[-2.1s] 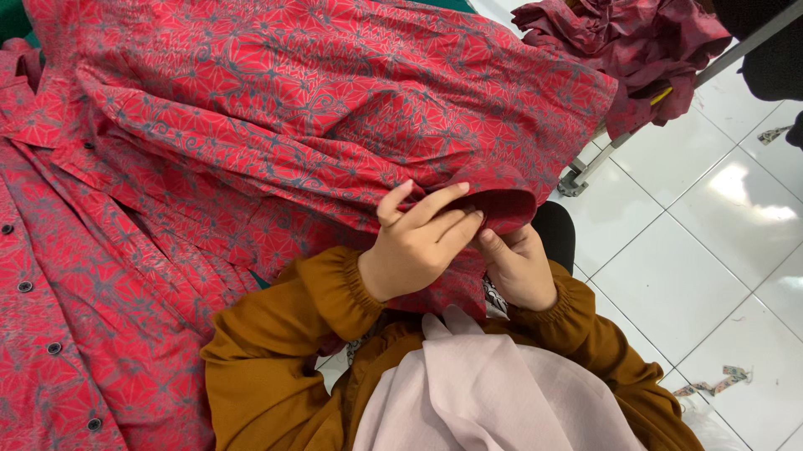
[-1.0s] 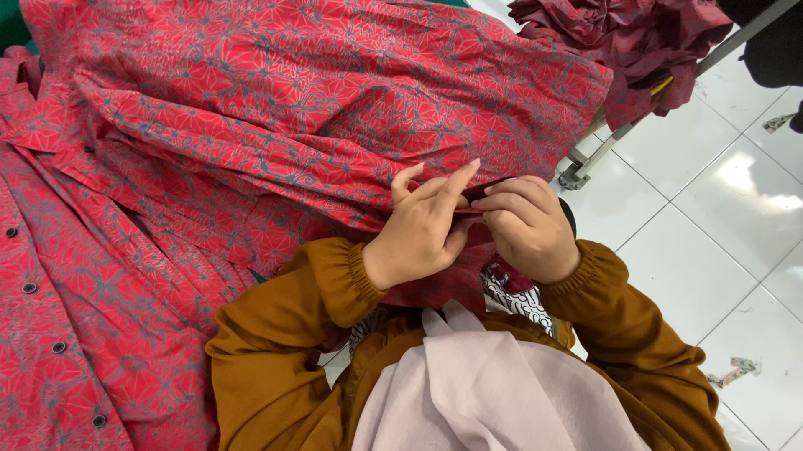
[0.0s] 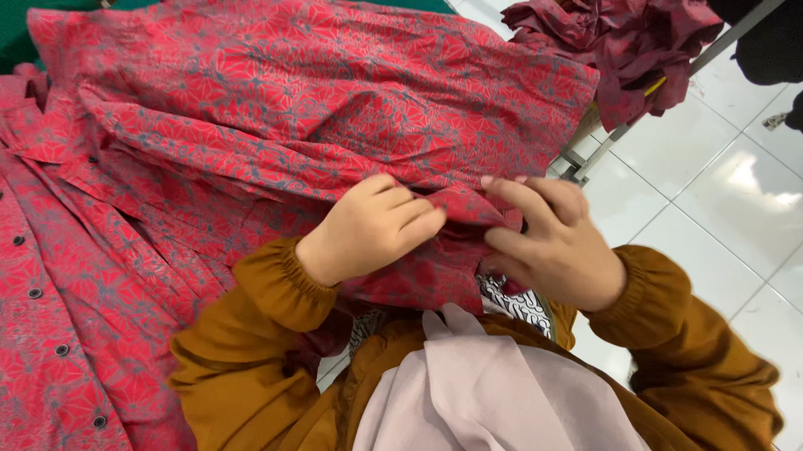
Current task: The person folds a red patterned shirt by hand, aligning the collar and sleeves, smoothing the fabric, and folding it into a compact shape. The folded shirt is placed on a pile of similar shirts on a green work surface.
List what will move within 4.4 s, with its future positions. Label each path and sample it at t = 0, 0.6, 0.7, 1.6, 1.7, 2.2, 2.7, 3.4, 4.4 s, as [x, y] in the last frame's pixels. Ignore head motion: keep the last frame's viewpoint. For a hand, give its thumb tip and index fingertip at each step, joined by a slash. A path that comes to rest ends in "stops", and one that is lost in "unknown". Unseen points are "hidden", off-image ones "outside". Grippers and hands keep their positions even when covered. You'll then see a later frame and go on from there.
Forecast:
red patterned shirt: [333, 138] [339, 137] [339, 137] [347, 147] [347, 153] [333, 152] [240, 147] [205, 122] [191, 137]
red patterned shirt: hidden hidden hidden hidden hidden hidden [413, 150] [413, 150] [396, 143]
left hand: [426, 233]/[440, 218] [437, 239]/[419, 251] [434, 240]/[419, 251] [90, 26]/[47, 11] [111, 57]/[28, 36] [387, 123]/[381, 78] [123, 117]/[115, 98] [190, 89]/[123, 59] [446, 274]/[440, 180]
right hand: [490, 266]/[496, 241] [455, 220]/[449, 213] [460, 220]/[453, 214] [541, 207]/[557, 179] [522, 206]/[520, 191] [495, 223]/[499, 203] [461, 296]/[442, 276] [511, 221]/[527, 205] [494, 210]/[513, 198]

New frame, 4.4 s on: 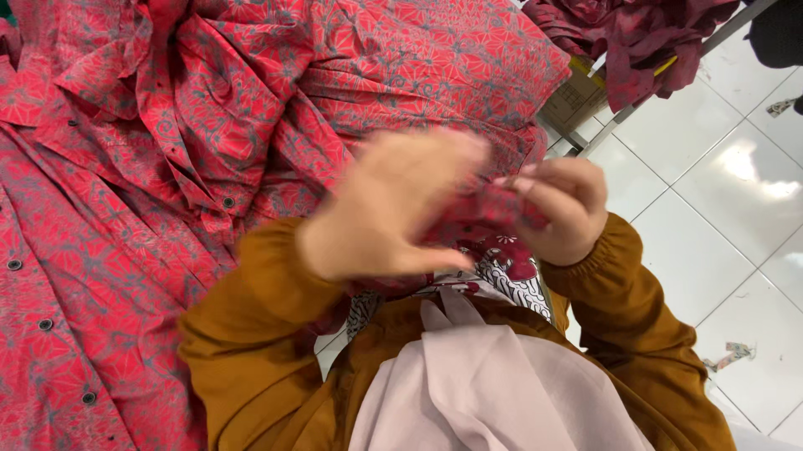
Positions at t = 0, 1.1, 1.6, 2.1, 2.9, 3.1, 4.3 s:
red patterned shirt: [414, 119] [430, 129] [416, 135] [411, 128] [426, 123] [429, 127] [422, 124]
left hand: [456, 259]/[459, 161] [415, 355]/[493, 299] [409, 248]/[405, 246] [434, 187]/[435, 175] [445, 206]/[448, 196] [453, 205]/[457, 193] [458, 192]/[475, 162]
right hand: [504, 196]/[526, 184] [510, 206]/[507, 190] [515, 214]/[510, 201] [468, 237]/[476, 231] [459, 210]/[468, 206] [457, 213]/[466, 210] [472, 196]/[486, 185]

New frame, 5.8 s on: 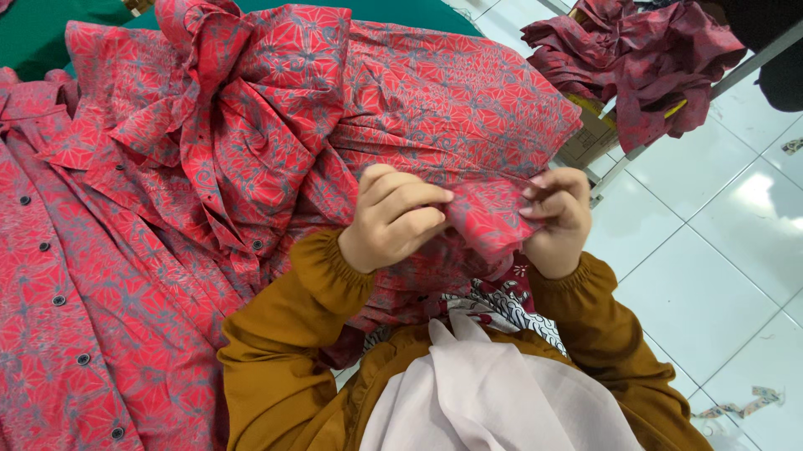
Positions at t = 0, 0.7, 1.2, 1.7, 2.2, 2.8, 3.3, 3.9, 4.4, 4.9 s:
red patterned shirt: [433, 153] [437, 151] [432, 167] [411, 156] [416, 154] [402, 155] [413, 151] stops
left hand: [445, 220]/[434, 215] [426, 183]/[437, 146] [151, 69]/[150, 69] [494, 278]/[537, 246] [468, 208]/[479, 182] [479, 249]/[472, 243] [463, 233]/[470, 228] [465, 238]/[477, 223] [468, 241]/[478, 223] [467, 237]/[485, 210]
right hand: [509, 210]/[532, 216] [484, 220]/[486, 214] [567, 201]/[607, 184] [555, 236]/[550, 233] [546, 221]/[553, 222] [520, 199]/[537, 208] [482, 231]/[484, 222] [484, 236]/[479, 214] [488, 238]/[483, 214] [496, 241]/[493, 245]

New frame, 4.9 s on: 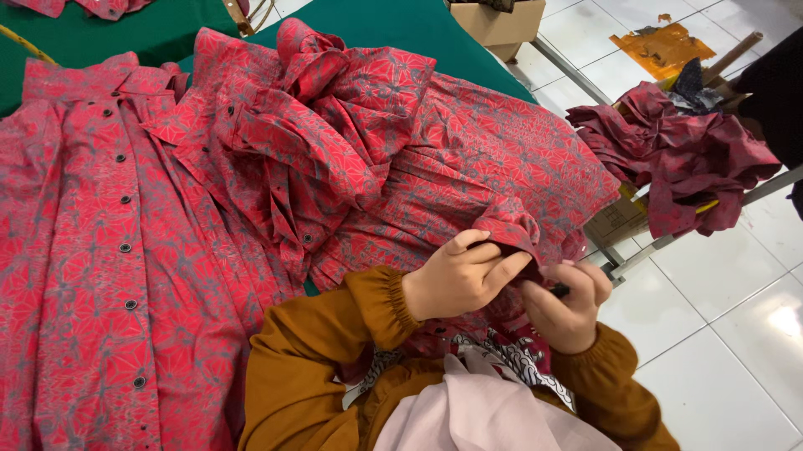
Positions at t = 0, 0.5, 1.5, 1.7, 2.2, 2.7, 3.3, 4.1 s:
left hand: [504, 272]/[526, 251] [499, 272]/[505, 254] [493, 275]/[493, 271] [471, 260]/[497, 240] [474, 221]/[489, 183] [485, 230]/[486, 215] [487, 230]/[493, 223] [489, 240]/[496, 235]
right hand: [528, 284]/[526, 286] [532, 264]/[527, 275] [544, 268]/[546, 256] [541, 255]/[545, 245] [542, 248]/[545, 247] [508, 255]/[505, 241] [496, 258]/[500, 247] [511, 245]/[513, 230]

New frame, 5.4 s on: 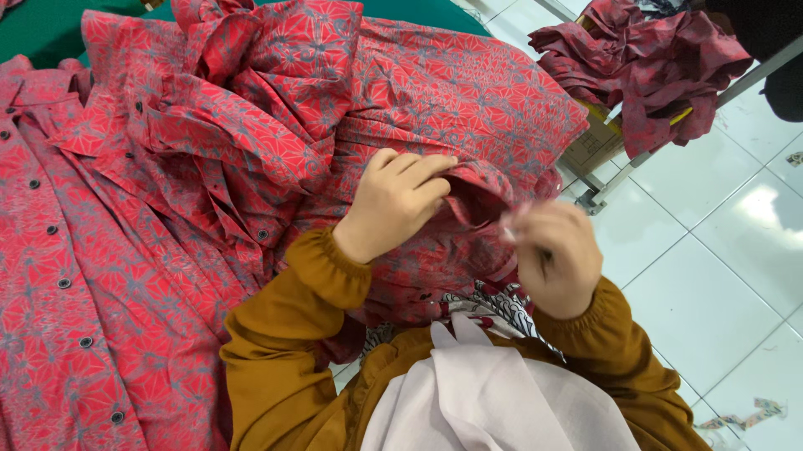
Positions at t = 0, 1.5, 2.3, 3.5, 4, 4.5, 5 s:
red patterned shirt: [427, 148] [425, 149] [429, 152] [391, 146] [360, 133] [212, 144] [229, 120]
red patterned shirt: hidden hidden hidden hidden [413, 252] [413, 252] [400, 177]
left hand: [440, 200]/[442, 192] [460, 214]/[450, 212] [451, 193]/[441, 190] [288, 108]/[213, 69] [327, 230]/[291, 197] [141, 79]/[83, 56] [211, 142]/[185, 147]
right hand: [523, 228]/[519, 233] [470, 213]/[475, 210] [478, 249]/[481, 252] [511, 240]/[514, 221] [476, 260]/[477, 254] [543, 217]/[564, 199] [528, 253]/[527, 260]

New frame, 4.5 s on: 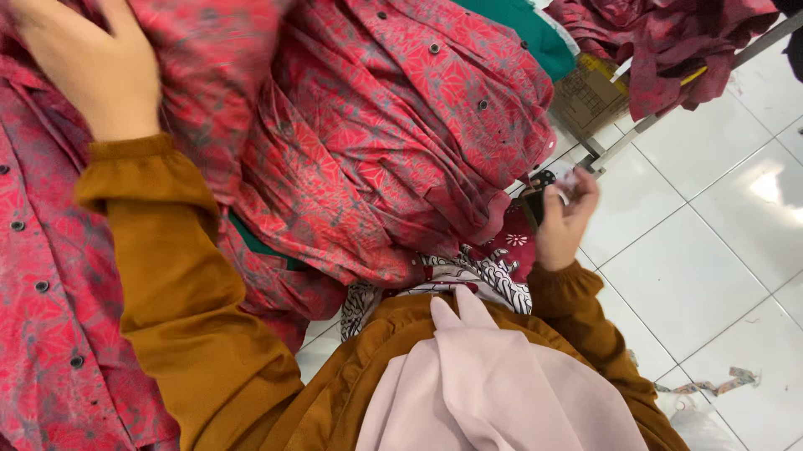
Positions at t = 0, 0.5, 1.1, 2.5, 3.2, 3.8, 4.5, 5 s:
red patterned shirt: [188, 88] [199, 54] stops
red patterned shirt: [395, 138] [395, 136] [412, 131] [412, 123] stops
left hand: [106, 8]/outside [185, 84]/[153, 88] [448, 166]/[453, 146] [437, 214]/[458, 201] [455, 171]/[444, 165] [484, 250]/[487, 217] [451, 172]/[453, 160] [448, 160]/[435, 132]
right hand: [546, 186]/[570, 167] [527, 223]/[526, 230] [521, 211]/[522, 209] [544, 220]/[535, 210] [474, 265]/[470, 256] [492, 228]/[495, 195] [480, 227]/[481, 224] [472, 212]/[489, 205]

